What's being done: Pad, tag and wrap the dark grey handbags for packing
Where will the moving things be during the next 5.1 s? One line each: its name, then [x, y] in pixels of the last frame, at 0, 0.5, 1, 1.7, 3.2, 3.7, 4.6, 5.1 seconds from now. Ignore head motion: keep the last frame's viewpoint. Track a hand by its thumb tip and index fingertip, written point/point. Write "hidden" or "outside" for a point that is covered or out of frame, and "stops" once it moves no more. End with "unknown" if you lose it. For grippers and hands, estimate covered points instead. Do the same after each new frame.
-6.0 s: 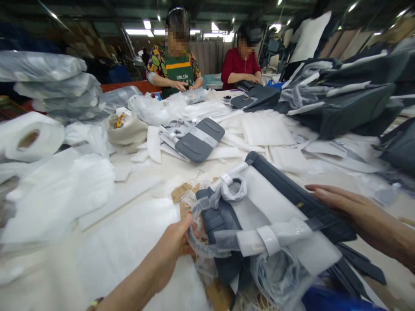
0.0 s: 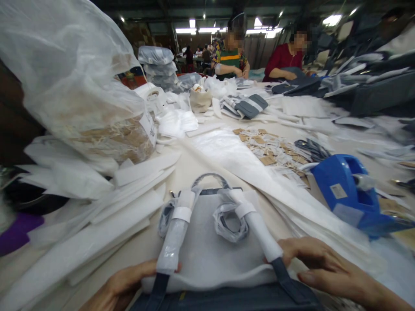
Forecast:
dark grey handbag with wrapped straps: [217, 255] [219, 257] [217, 245] [209, 257] [207, 247] [195, 241] [206, 255] [209, 261]
right hand: [305, 275]/[287, 273] [276, 293]/[272, 270] [254, 252]/[254, 244] [206, 287]/[193, 257] [209, 245]/[198, 232] [162, 200]/[179, 201] [177, 190]/[183, 196] [175, 190]/[183, 190]

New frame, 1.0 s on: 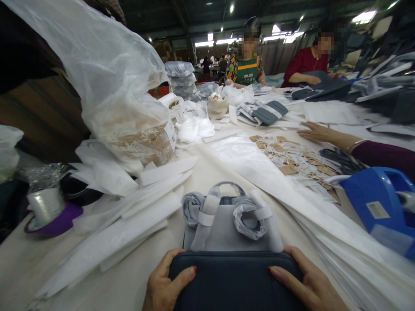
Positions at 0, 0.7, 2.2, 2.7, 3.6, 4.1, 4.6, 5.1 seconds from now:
dark grey handbag with wrapped straps: [233, 255] [225, 266] [223, 255] [212, 248] [223, 264] [225, 270] [232, 281] [226, 265]
left hand: [195, 268]/[186, 260] [194, 250]/[184, 229] [205, 213]/[200, 206] [201, 211]/[199, 208] [205, 217]/[203, 219] [205, 214]/[203, 218] [206, 220]/[201, 222] [212, 213]/[189, 201]
right hand: [273, 268]/[272, 260] [222, 297]/[209, 264] [226, 253]/[216, 238] [182, 203]/[197, 205] [195, 195]/[201, 201] [194, 194]/[200, 195] [193, 187]/[201, 189] [264, 281]/[250, 266]

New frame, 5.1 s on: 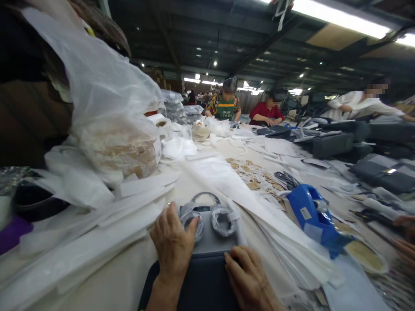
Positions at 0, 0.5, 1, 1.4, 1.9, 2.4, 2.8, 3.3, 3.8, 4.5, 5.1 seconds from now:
dark grey handbag with wrapped straps: [204, 259] [211, 255] [217, 238] [217, 231] [219, 228] [219, 230] [220, 231] [221, 230] [221, 232] [220, 234] [212, 242]
left hand: [194, 215]/[175, 204] [237, 214]/[227, 206] [240, 219]/[233, 205] [235, 222]/[237, 211] [235, 222]/[237, 214] [235, 225]/[238, 218] [236, 225]/[237, 215] [235, 224]/[235, 213] [234, 225]/[236, 217] [236, 225]/[240, 223] [239, 234]/[242, 226]
right hand: [234, 270]/[224, 259] [251, 240]/[243, 232] [217, 198]/[226, 205] [216, 197]/[227, 204] [215, 196]/[229, 201] [214, 199]/[228, 202] [214, 199]/[228, 203] [214, 198]/[230, 202] [213, 199]/[229, 203] [215, 194]/[229, 200] [217, 190]/[226, 198]

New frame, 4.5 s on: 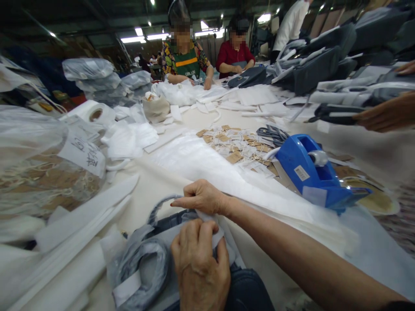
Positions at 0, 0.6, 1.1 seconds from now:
dark grey handbag with wrapped straps: [188, 272] [179, 288] [166, 301]
left hand: [214, 237]/[218, 233] [220, 248]/[221, 237] [171, 227]/[178, 213]
right hand: [171, 206]/[196, 205] [170, 200]/[190, 203] [201, 275]/[185, 268]

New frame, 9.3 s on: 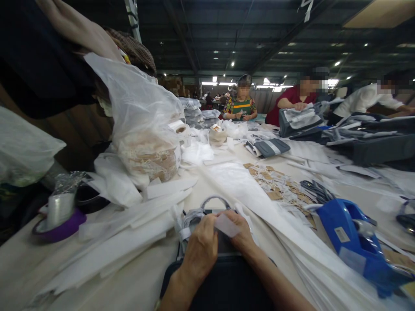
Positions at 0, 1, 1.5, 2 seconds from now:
dark grey handbag with wrapped straps: [217, 263] [221, 287] [221, 281] [221, 284]
white wrapping strip: [225, 226] [215, 265] [217, 272] [218, 270]
left hand: [212, 235]/[216, 225] [211, 278]/[223, 265] [215, 306]/[223, 294] outside/[223, 294]
right hand: [219, 220]/[215, 219] [222, 296]/[211, 289] outside outside

